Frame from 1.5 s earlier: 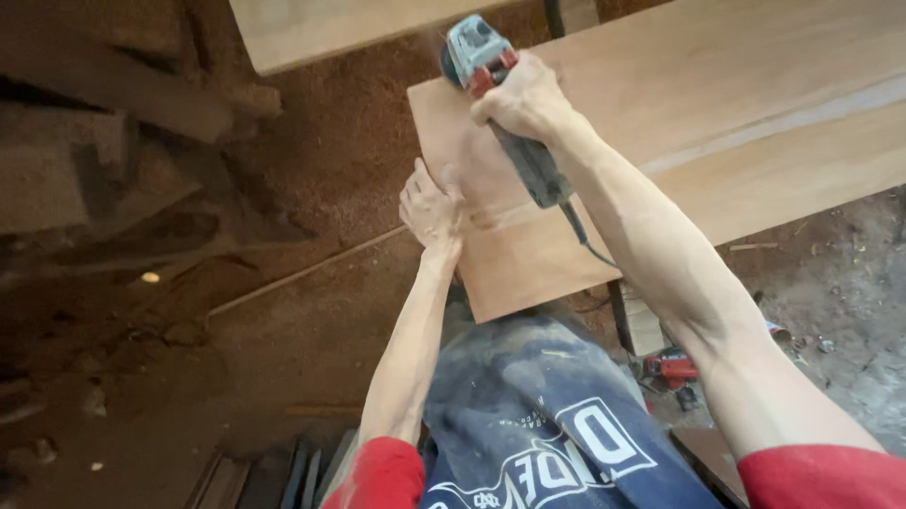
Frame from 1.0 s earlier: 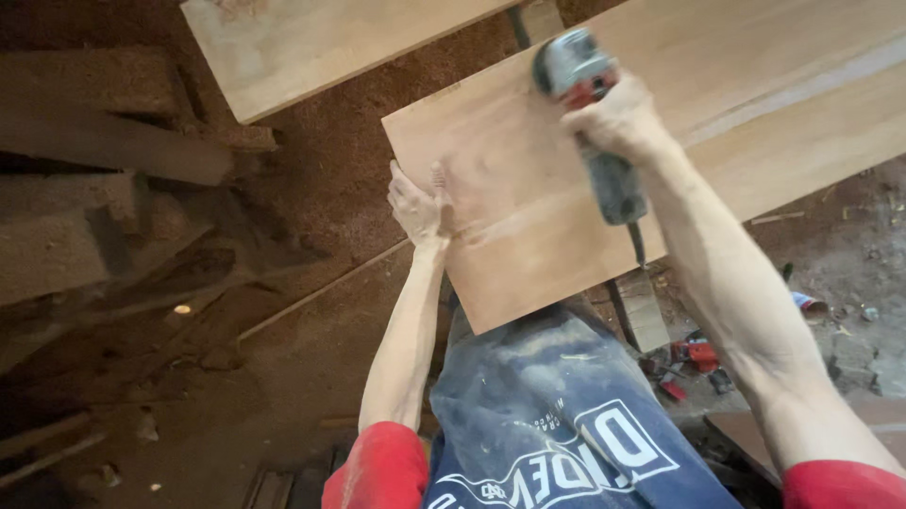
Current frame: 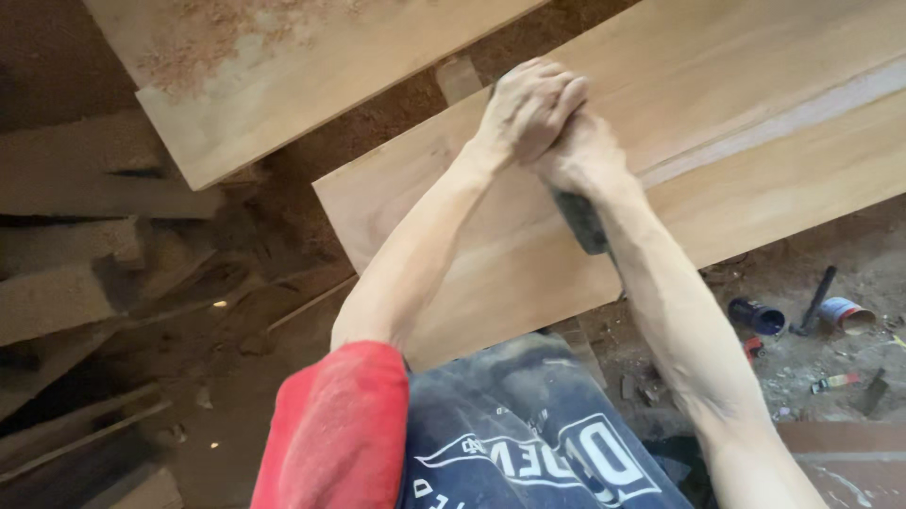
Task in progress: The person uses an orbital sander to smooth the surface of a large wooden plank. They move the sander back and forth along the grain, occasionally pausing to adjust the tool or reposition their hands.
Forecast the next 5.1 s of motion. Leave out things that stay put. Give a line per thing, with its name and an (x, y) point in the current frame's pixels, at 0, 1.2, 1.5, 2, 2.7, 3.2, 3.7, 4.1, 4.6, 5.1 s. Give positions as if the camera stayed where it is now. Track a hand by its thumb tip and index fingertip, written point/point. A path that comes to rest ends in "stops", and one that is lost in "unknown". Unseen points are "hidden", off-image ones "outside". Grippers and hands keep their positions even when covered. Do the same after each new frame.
grey and red corded disc sander: (555, 163) (578, 170) (705, 128) (847, 127) (577, 176) (525, 196) (586, 160) (568, 168) (479, 156) (599, 137)
left hand: (577, 96)/(576, 94) (599, 105)/(610, 96) (755, 57)/(770, 51) outside (598, 113)/(604, 101) (434, 150)/(425, 136) (418, 154)/(390, 136) (425, 153)/(393, 135) (404, 158)/(379, 142) (437, 153)/(399, 130)
right hand: (522, 157)/(556, 132) (547, 168)/(576, 127) (683, 122)/(705, 101) (813, 117)/(835, 76) (550, 174)/(579, 124) (508, 207)/(534, 163) (547, 177)/(565, 139) (550, 165)/(567, 123) (452, 164)/(475, 124) (567, 143)/(584, 107)

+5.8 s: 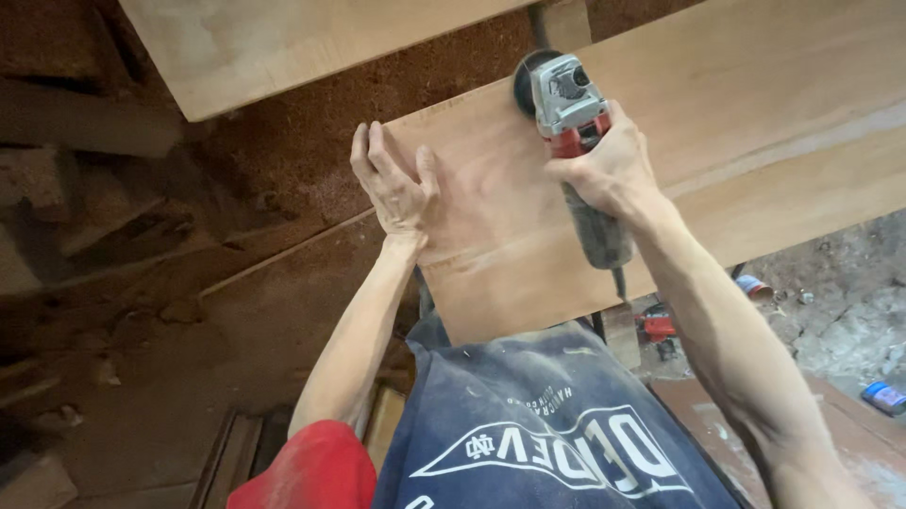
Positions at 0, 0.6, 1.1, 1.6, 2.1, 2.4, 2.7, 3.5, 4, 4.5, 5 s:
grey and red corded disc sander: (582, 156) (579, 159) (557, 206) (655, 179) (596, 155) (502, 211) (641, 180) (642, 275) (565, 327) (716, 295) (681, 310)
left hand: (425, 142)/(373, 115) (423, 142)/(374, 115) (597, 185)/(595, 174) (657, 119)/(686, 89) (439, 79)/(435, 88) (535, 137)/(533, 114) (717, 109)/(688, 113) (683, 235)/(702, 218) (577, 275)/(578, 259) (773, 246)/(776, 231) (734, 265)/(727, 250)
right hand: (562, 145)/(592, 103) (549, 172)/(578, 133) (536, 219)/(554, 185) (627, 171)/(658, 130) (562, 160)/(583, 116) (479, 219)/(484, 171) (620, 176)/(638, 139) (620, 280)/(642, 251) (534, 331)/(564, 280) (691, 283)/(701, 258) (664, 302)/(674, 275)

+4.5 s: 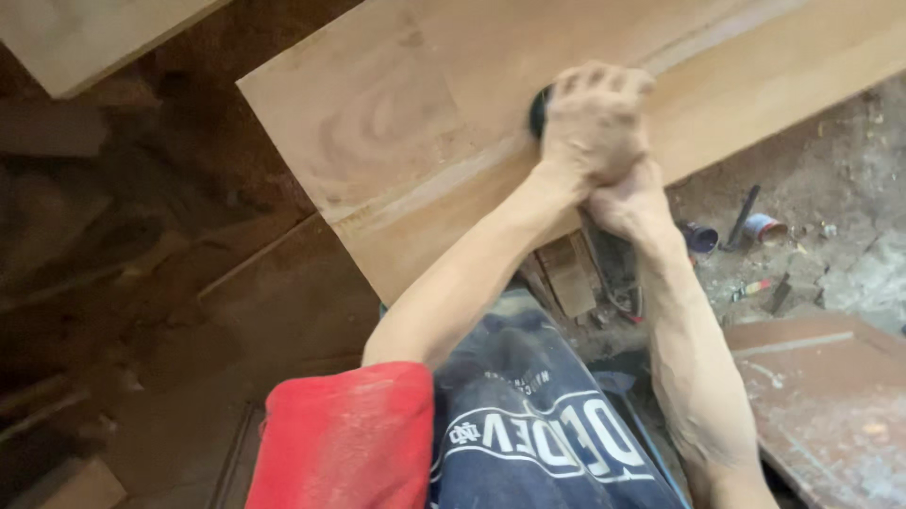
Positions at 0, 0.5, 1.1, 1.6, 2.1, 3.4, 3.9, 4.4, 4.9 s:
grey and red corded disc sander: (597, 184) (546, 199) (411, 254) (638, 177) (589, 146) (625, 214) (634, 203) (438, 287) (588, 184)
left hand: (637, 112)/(641, 95) (581, 133)/(576, 118) (397, 186)/(389, 169) (683, 101)/(681, 73) (416, 168)/(392, 156) (664, 190)/(669, 177) (677, 180)/(673, 172) (435, 245)/(437, 234) (504, 181)/(487, 161)
right hand: (577, 176)/(591, 149) (532, 194)/(546, 164) (399, 254)/(418, 187) (620, 167)/(628, 130) (557, 163)/(578, 117) (616, 199)/(625, 193) (616, 202)/(625, 164) (418, 275)/(439, 252) (565, 199)/(593, 145)

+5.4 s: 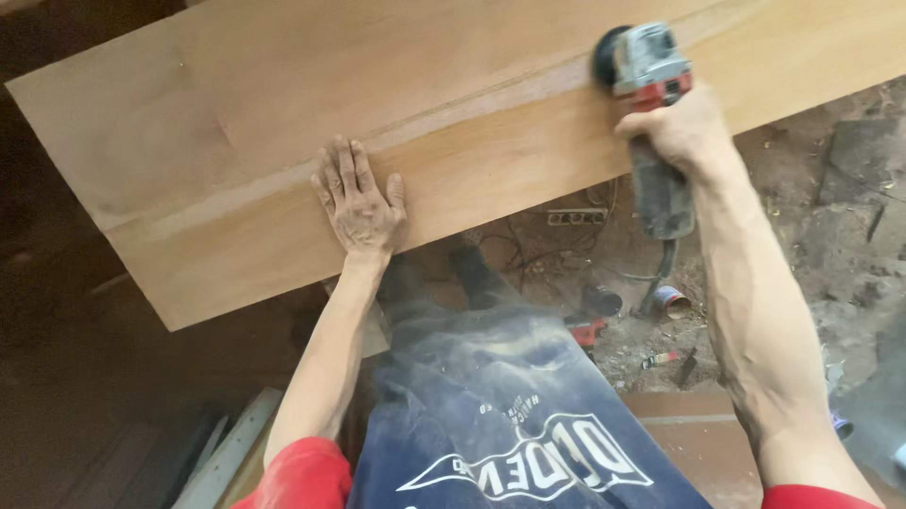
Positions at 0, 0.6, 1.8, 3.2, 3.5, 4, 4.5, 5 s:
grey and red corded disc sander: (654, 127) (449, 148) (254, 179) (343, 167) (434, 151) (544, 113) (259, 139) (544, 20)
left hand: (398, 179)/(353, 143) (343, 182)/(303, 148) (234, 215)/(188, 198) (286, 195)/(234, 170) (314, 198)/(263, 160) (328, 202)/(276, 154) (283, 177)/(219, 144) (287, 170)/(207, 126)
right hand: (620, 128)/(645, 96) (415, 159)/(440, 101) (236, 201)/(231, 145) (315, 186)/(334, 132) (406, 160)/(432, 113) (505, 102)/(551, 44) (221, 154)/(248, 78) (506, 23)/outside

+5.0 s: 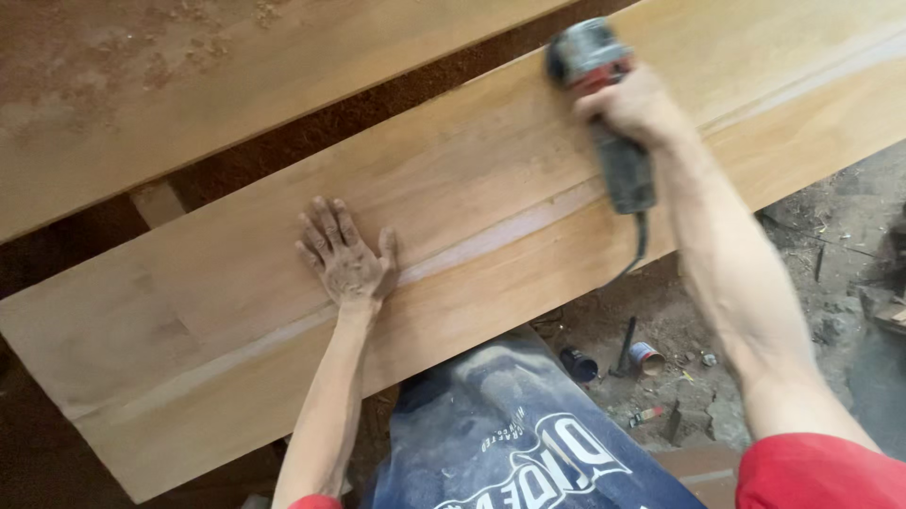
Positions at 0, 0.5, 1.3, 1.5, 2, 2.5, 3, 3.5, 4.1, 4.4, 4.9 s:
grey and red corded disc sander: (609, 113) (541, 133) (431, 224) (491, 193) (598, 160) (419, 221) (413, 231) (559, 164) (556, 168) (555, 175) (471, 230)
left hand: (390, 235)/(333, 200) (402, 224)/(359, 191) (424, 161)/(424, 162) (497, 125)/(492, 127) (624, 92)/(639, 70) (404, 163)/(408, 152) (350, 259)/(321, 243) (558, 216)/(522, 205) (568, 199)/(549, 201) (576, 226)/(535, 216) (489, 224)/(422, 204)
right hand: (583, 115)/(603, 78) (513, 139)/(516, 103) (399, 223)/(429, 176) (460, 196)/(496, 141) (571, 155)/(601, 104) (386, 225)/(414, 173) (392, 247)/(409, 191) (533, 168)/(553, 128) (570, 146)/(547, 140) (573, 158)/(540, 163) (485, 232)/(461, 199)

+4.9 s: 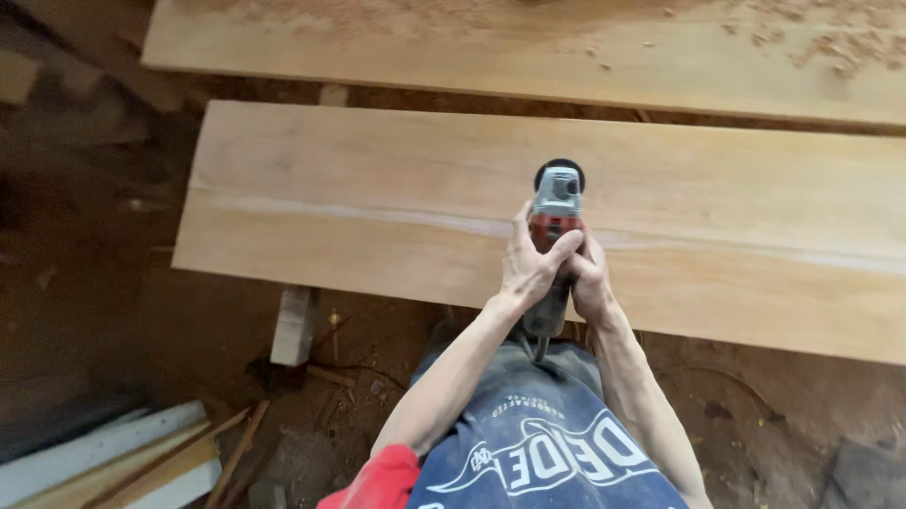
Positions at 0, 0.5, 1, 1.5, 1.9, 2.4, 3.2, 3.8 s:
grey and red corded disc sander: (553, 243) (423, 256) (403, 269) (455, 254) (480, 252) stops
left hand: (572, 243)/(525, 207) (422, 244)/(414, 219) (414, 255)/(368, 227) (477, 254)/(435, 207) (503, 256)/(468, 204) (506, 258)/(478, 203) (505, 260)/(482, 202) (499, 263)/(483, 205)
right hand: (565, 249)/(558, 218) (421, 299)/(428, 266) (411, 315)/(428, 272) (533, 234)/(538, 220) (578, 203)/(572, 194) (574, 204)/(562, 196) (572, 197)/(547, 195) (551, 195)/(529, 213)

